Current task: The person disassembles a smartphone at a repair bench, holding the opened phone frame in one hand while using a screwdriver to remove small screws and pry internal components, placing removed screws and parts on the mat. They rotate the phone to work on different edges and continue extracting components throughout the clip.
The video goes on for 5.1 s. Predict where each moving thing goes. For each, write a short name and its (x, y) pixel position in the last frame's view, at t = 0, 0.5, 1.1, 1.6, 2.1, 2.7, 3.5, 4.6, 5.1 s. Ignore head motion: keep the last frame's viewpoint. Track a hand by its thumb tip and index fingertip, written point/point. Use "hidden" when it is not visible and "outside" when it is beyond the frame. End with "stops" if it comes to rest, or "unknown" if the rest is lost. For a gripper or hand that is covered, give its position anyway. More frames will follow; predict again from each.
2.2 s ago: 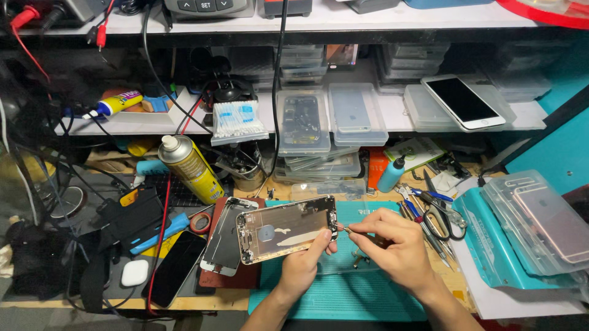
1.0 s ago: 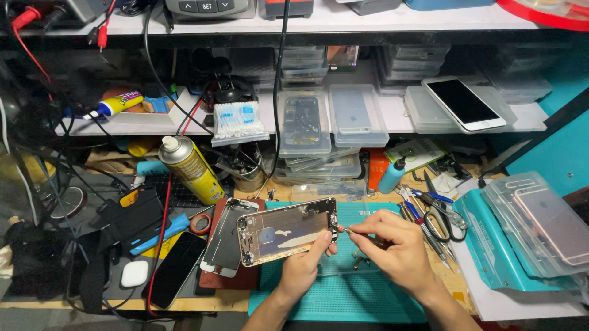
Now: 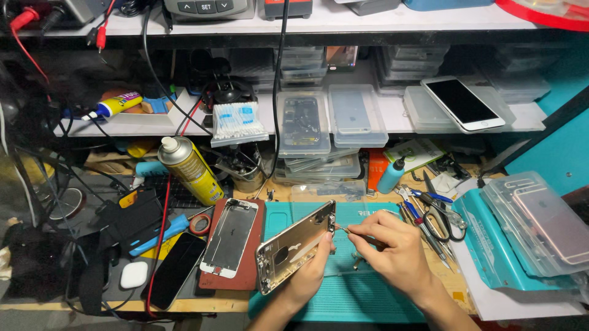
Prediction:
gold metal phone rear housing: (296, 246) (310, 246) (327, 234) (326, 229) (328, 229) (321, 223) (261, 219) (255, 219) (250, 217)
brass precision screwdriver: (367, 238) (367, 234) (377, 226) (375, 227) (376, 227) (368, 221) (370, 215) (335, 219) (337, 220)
left hand: (328, 236)/(333, 244) (331, 230)/(337, 223) (340, 222)/(345, 211) (341, 219)/(345, 221) (341, 220)/(344, 219) (332, 216)/(337, 216) (289, 225)/(296, 231) (282, 223)/(290, 227) (278, 220)/(286, 213)
right hand: (354, 237)/(352, 227) (355, 231)/(354, 224) (364, 223)/(362, 219) (360, 229)/(364, 218) (361, 226)/(362, 220) (355, 223)/(356, 212) (363, 220)/(354, 209) (325, 226)/(324, 225) (328, 228)/(326, 225)

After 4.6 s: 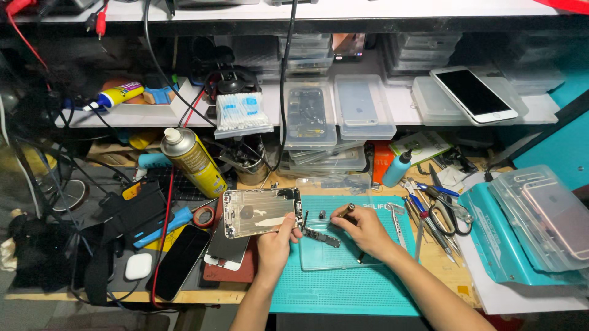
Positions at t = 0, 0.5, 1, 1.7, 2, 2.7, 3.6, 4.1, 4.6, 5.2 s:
gold metal phone rear housing: (263, 212) (259, 211) (260, 203) (298, 207) (300, 207) (302, 208) (303, 207) (301, 209) (304, 218) (309, 238)
brass precision screwdriver: (344, 212) (347, 214) (362, 207) (387, 218) (388, 218) (388, 220) (390, 218) (388, 218) (383, 221) (384, 221)
left hand: (291, 216)/(298, 221) (288, 213)/(296, 207) (289, 215)/(303, 207) (325, 227)/(338, 223) (327, 226)/(342, 222) (327, 227)/(341, 225) (329, 225)/(343, 221) (328, 228)/(345, 228) (335, 231)/(348, 229) (339, 230)/(350, 222)
right hand: (334, 220)/(333, 219) (338, 222)/(336, 219) (356, 213)/(351, 206) (379, 227)/(379, 218) (379, 228)/(377, 219) (380, 229)/(381, 221) (381, 227)/(383, 218) (379, 227)/(381, 217) (372, 230)/(394, 210) (382, 225)/(388, 218)

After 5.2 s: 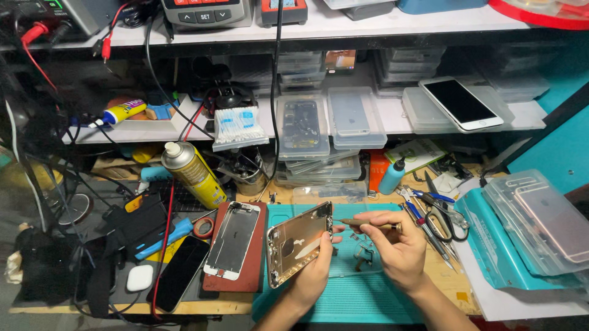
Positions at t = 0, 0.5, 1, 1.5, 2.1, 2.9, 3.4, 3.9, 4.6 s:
gold metal phone rear housing: (299, 243) (313, 248) (333, 250) (337, 242) (331, 241) (318, 237) (301, 249) (307, 255) (312, 224)
brass precision screwdriver: (370, 224) (371, 229) (388, 233) (390, 228) (383, 226) (377, 228) (376, 240) (367, 242) (369, 215)
left hand: (328, 235)/(339, 227) (331, 233)/(333, 210) (346, 236)/(346, 208) (352, 229)/(352, 201) (346, 227)/(347, 198) (339, 227)/(347, 218) (337, 234)/(347, 220) (329, 234)/(334, 216) (322, 214)/(316, 189)
right hand: (368, 229)/(374, 221) (363, 229)/(361, 225) (378, 229)/(376, 224) (380, 227)/(378, 220) (374, 224)/(373, 220) (367, 229)/(367, 221) (368, 242)/(368, 229) (353, 239)/(354, 229) (355, 215)/(355, 205)

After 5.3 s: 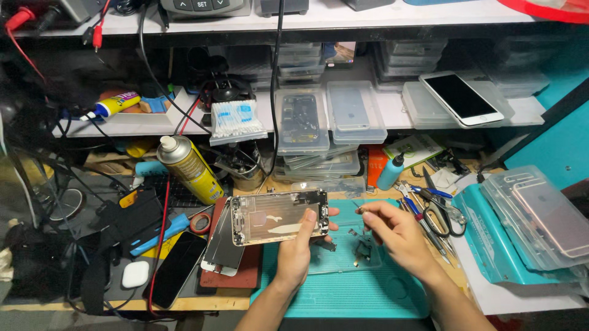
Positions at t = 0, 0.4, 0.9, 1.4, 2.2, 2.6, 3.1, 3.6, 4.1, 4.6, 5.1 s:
gold metal phone rear housing: (280, 217) (280, 215) (261, 217) (257, 219) (283, 223) (284, 225) (283, 228) (281, 232) (280, 237) (281, 240) (282, 242)
brass precision screwdriver: (373, 215) (375, 224) (363, 235) (358, 236) (375, 239) (373, 242) (371, 244) stops
left hand: (311, 211)/(332, 211) (308, 211)/(327, 212) (291, 208)/(301, 203) (292, 211)/(300, 205) (320, 229)/(339, 232) (323, 230)/(340, 233) stops
right hand: (368, 217)/(358, 214) (362, 226)/(354, 214) (358, 239)/(354, 232) (352, 239)/(348, 232) (363, 244)/(362, 235) (358, 247)/(357, 238) (356, 249)/(355, 238) stops

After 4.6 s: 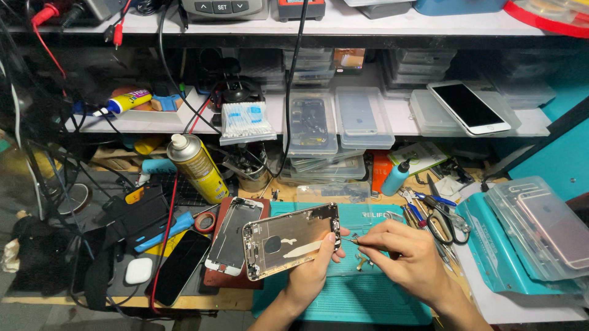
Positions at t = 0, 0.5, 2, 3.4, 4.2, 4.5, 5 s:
gold metal phone rear housing: (292, 241) (293, 243) (298, 250) (335, 260) (348, 253) (346, 251) (312, 234)
brass precision screwdriver: (379, 247) (379, 249) (382, 250) (386, 238) (395, 235) stops
left hand: (333, 236)/(345, 233) (334, 237)/(347, 234) (337, 238)/(346, 231) (347, 237)/(349, 199) (356, 233)/(363, 195) (355, 232)/(360, 194) (350, 223)/(362, 212)
right hand: (365, 249)/(362, 241) (364, 251)/(362, 242) (367, 250)/(363, 242) (372, 235)/(371, 228) (383, 228)/(378, 227) (377, 236)/(378, 227) (380, 235)/(380, 226)

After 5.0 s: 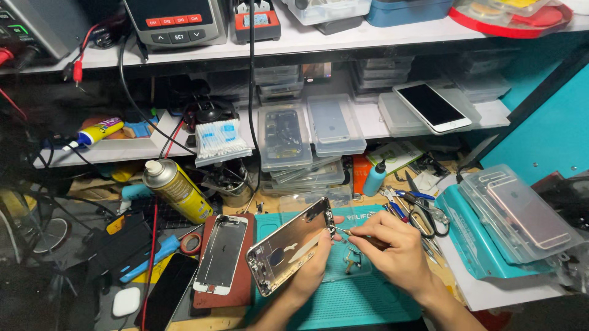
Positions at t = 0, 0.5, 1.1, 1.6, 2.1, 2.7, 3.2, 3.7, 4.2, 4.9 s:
gold metal phone rear housing: (291, 246) (280, 244) (275, 249) (278, 245) (273, 242) (251, 238) (253, 237) (262, 236) (263, 237) (272, 251)
brass precision screwdriver: (371, 240) (374, 243) (376, 249) (375, 244) (375, 234) (367, 232) (330, 219) (346, 225) (361, 221) (374, 236)
left hand: (327, 231)/(338, 219) (319, 233)/(334, 225) (313, 245)/(333, 241) (316, 244)/(336, 241) (309, 237)/(329, 232) (284, 229)/(297, 220) (286, 233)/(298, 225) (295, 232)/(305, 222) (298, 233)/(309, 225) (324, 257)/(332, 249)
right hand: (355, 240)/(354, 231) (357, 244)/(356, 233) (360, 252)/(356, 239) (361, 248)/(359, 232) (366, 237)/(355, 228) (359, 232)/(347, 220) (324, 226)/(323, 233) (339, 233)/(340, 233) (360, 222)/(353, 218) (370, 242)/(364, 236)

